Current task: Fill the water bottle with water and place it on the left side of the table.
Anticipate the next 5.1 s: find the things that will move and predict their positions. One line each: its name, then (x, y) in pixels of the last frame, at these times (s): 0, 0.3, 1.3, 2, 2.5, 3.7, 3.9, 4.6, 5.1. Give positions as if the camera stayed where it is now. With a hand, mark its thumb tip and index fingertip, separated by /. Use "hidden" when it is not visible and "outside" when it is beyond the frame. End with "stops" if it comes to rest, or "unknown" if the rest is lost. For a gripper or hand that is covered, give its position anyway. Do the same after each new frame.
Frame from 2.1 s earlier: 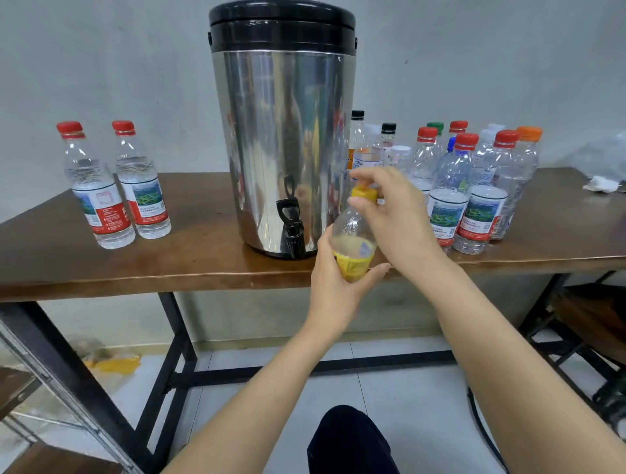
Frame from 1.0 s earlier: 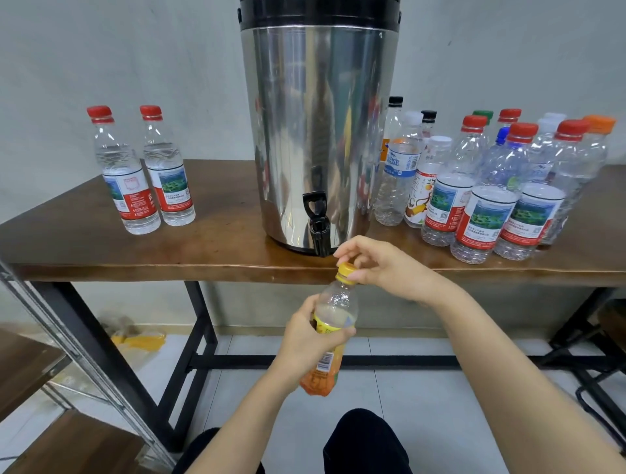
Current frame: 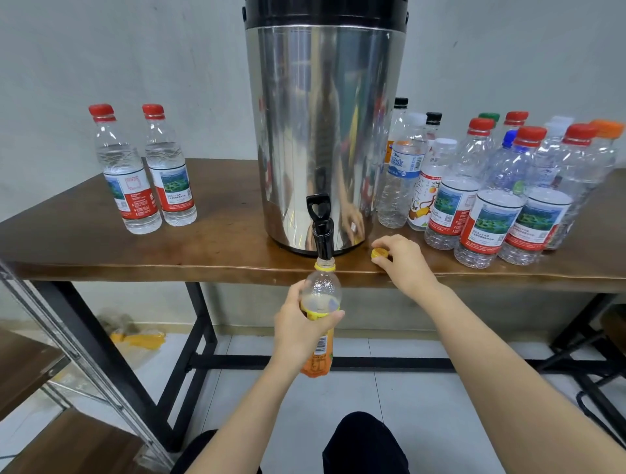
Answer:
black dispenser tap lever: (319, 207) (319, 207) (328, 232) (336, 226) stops
left hand: (341, 311)/(313, 280) (339, 305)/(305, 264) (341, 302)/(317, 268) stops
right hand: (375, 260)/(374, 246) (366, 234)/(364, 216) (332, 249)/(330, 238) (347, 227)/(341, 232) stops

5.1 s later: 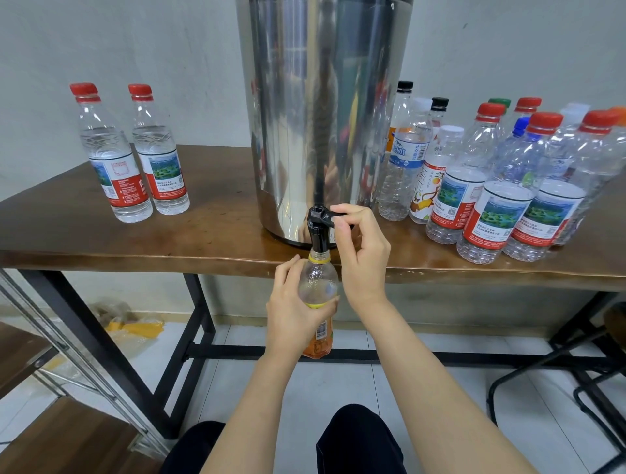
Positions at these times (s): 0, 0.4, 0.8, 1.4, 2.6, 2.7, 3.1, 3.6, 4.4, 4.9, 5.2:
bottle with yellow-orange label: (317, 310) (317, 310) (317, 310) (317, 310) (317, 309) (317, 309) (312, 310) (306, 321) (228, 313) (212, 315) (211, 319)
yellow bottle cap: hidden hidden hidden hidden hidden hidden (374, 250) (374, 256) (221, 234) (196, 241) (191, 238)
black dispenser tap lever: (331, 217) (330, 217) (330, 218) (331, 217) (331, 216) (319, 205) (313, 196) stops
left hand: (338, 296)/(311, 258) (337, 296)/(311, 259) (337, 297)/(312, 260) (338, 297)/(312, 261) (338, 299)/(316, 261) (337, 299)/(315, 261) (334, 301)/(314, 260) (328, 312)/(299, 266) (256, 302)/(216, 258) (241, 303)/(199, 260) (242, 305)/(199, 261)
right hand: (341, 217)/(334, 223) (341, 217)/(334, 223) (340, 218)/(334, 224) (341, 217)/(333, 223) (335, 216)/(332, 215) (307, 203)/(316, 207) (337, 191)/(337, 188) (372, 258)/(364, 246) (237, 238)/(212, 226) (205, 243)/(188, 231) (164, 251)/(224, 233)

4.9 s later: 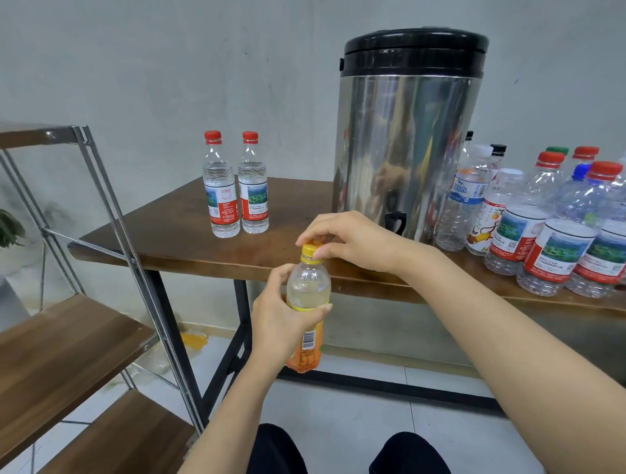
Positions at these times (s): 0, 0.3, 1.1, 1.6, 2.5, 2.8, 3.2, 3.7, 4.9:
bottle with yellow-orange label: (307, 315) (307, 317) (293, 309) (295, 307) (277, 244) (296, 211) (296, 204) (284, 190) (282, 192)
yellow bottle cap: (312, 251) (313, 248) (292, 246) (297, 245) (274, 183) (297, 155) (296, 154) (283, 148) (281, 147)
left hand: (331, 307)/(299, 269) (332, 308)/(301, 270) (318, 302)/(286, 266) (319, 301)/(288, 264) (301, 229)/(264, 202) (290, 205)/(252, 180) (243, 215)/(210, 203) (238, 216)/(207, 205) (298, 238)/(296, 226)
right hand: (311, 254)/(298, 245) (288, 257)/(325, 248) (291, 247)/(287, 229) (288, 248)/(290, 230) (274, 288)/(292, 239) (280, 238)/(302, 211) (281, 226)/(305, 203) (270, 213)/(294, 190) (334, 263)/(330, 251)

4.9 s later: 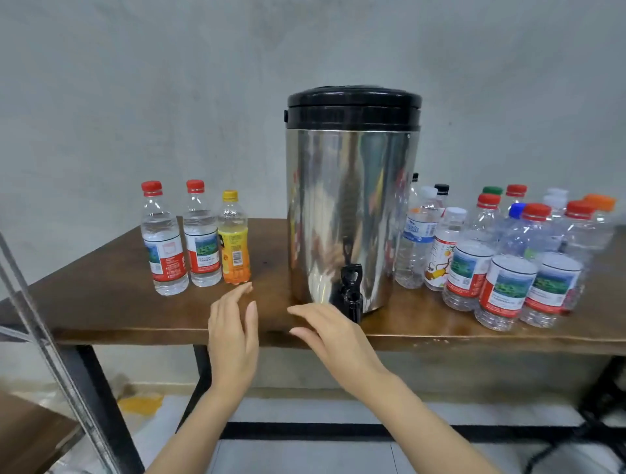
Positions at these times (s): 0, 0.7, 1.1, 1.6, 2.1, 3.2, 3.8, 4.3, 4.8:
clear water bottle with red label: (512, 273) (512, 273) (512, 273) (513, 276) (427, 353) (379, 393) (351, 398) (349, 385) (347, 379)
red bottle cap: (536, 211) (536, 211) (533, 215) (529, 222) (453, 285) (429, 295) (429, 320) hidden hidden
left hand: (251, 299)/(250, 284) (437, 311)/(435, 301) (432, 315)/(432, 300) (480, 307)/(455, 276) (478, 357)/(434, 305) (414, 395)/(390, 348) (383, 387)/(349, 348) (374, 375)/(341, 338) (374, 370)/(340, 330)
right hand: (292, 328)/(288, 311) (501, 278)/(500, 256) (510, 232)/(531, 199) (518, 234)/(521, 207) (439, 281)/(441, 266) (422, 306)/(416, 288) (421, 322)/(420, 307) (393, 287)/(393, 260) (354, 277)/(345, 263)

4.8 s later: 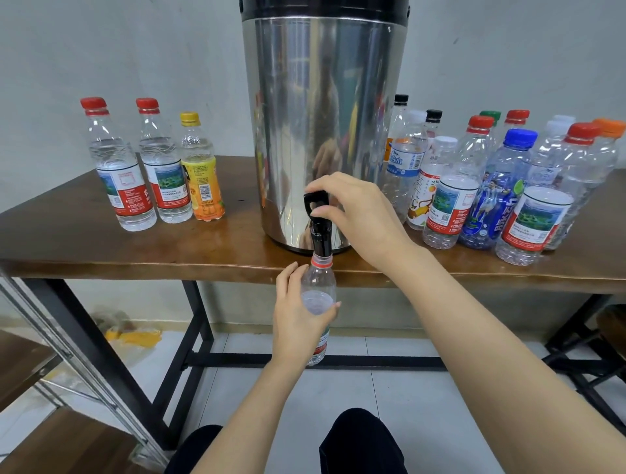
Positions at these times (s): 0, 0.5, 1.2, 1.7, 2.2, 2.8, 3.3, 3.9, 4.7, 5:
black dispenser tap lever: (316, 202) (318, 207) (328, 230) (335, 223) stops
right hand: (317, 204)/(308, 190) (317, 211)/(316, 200) (318, 238)/(333, 239) (346, 223)/(338, 222) stops

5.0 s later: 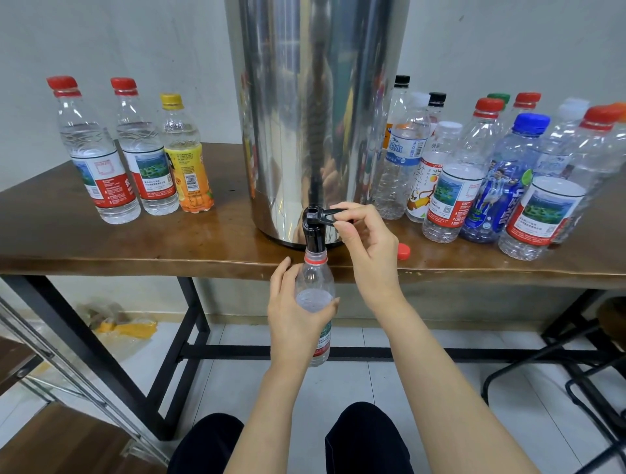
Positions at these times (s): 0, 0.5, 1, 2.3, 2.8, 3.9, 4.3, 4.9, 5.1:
black dispenser tap lever: (329, 217) (329, 217) (329, 216) (330, 216) (334, 219) (323, 220) (310, 195) stops
right hand: (338, 218)/(336, 214) (338, 218)/(336, 214) (339, 218)/(337, 214) (339, 217)/(336, 215) (338, 227)/(333, 217) (326, 217)/(318, 218) (294, 191)/(294, 193) (376, 226)/(370, 218) (386, 249)/(382, 238)

